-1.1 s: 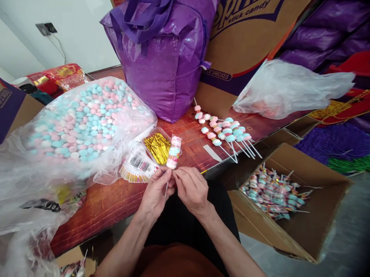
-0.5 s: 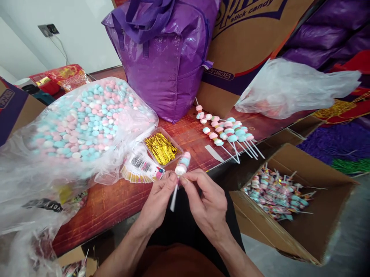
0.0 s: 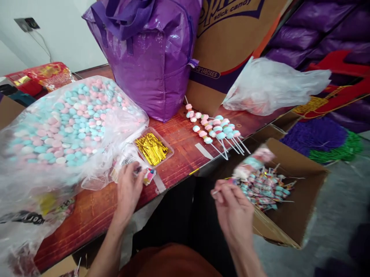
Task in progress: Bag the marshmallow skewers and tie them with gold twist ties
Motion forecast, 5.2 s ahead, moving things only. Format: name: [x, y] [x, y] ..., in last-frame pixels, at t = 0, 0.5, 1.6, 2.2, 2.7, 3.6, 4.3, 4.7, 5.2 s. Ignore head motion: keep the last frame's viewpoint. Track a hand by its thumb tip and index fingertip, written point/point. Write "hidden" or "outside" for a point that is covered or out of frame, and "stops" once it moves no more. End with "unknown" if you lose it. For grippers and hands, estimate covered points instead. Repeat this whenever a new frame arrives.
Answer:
marshmallow skewer: [203, 135] [203, 135] [203, 135] [206, 135] [183, 162] [174, 168] [163, 168] [157, 165] [145, 170]
clear printed candy bag: [139, 171] [140, 172] [171, 169] [162, 155] [149, 156] [152, 160] [157, 164] [154, 162] [143, 167]
left hand: [147, 171]/[145, 167] [140, 168]/[137, 172] [164, 159]/[160, 166] [153, 147]/[151, 154] [141, 148]/[141, 154] [146, 152]/[146, 154] [159, 159]/[160, 161] [157, 160]/[161, 162] [149, 169]/[154, 168]
right hand: [221, 184]/[219, 184] [169, 180]/[167, 175] [185, 164]/[185, 181] [214, 146]/[212, 148] [204, 178]/[200, 180] [194, 181]/[191, 184] [178, 178]/[175, 185] [175, 185]/[175, 196] [157, 184]/[156, 193]

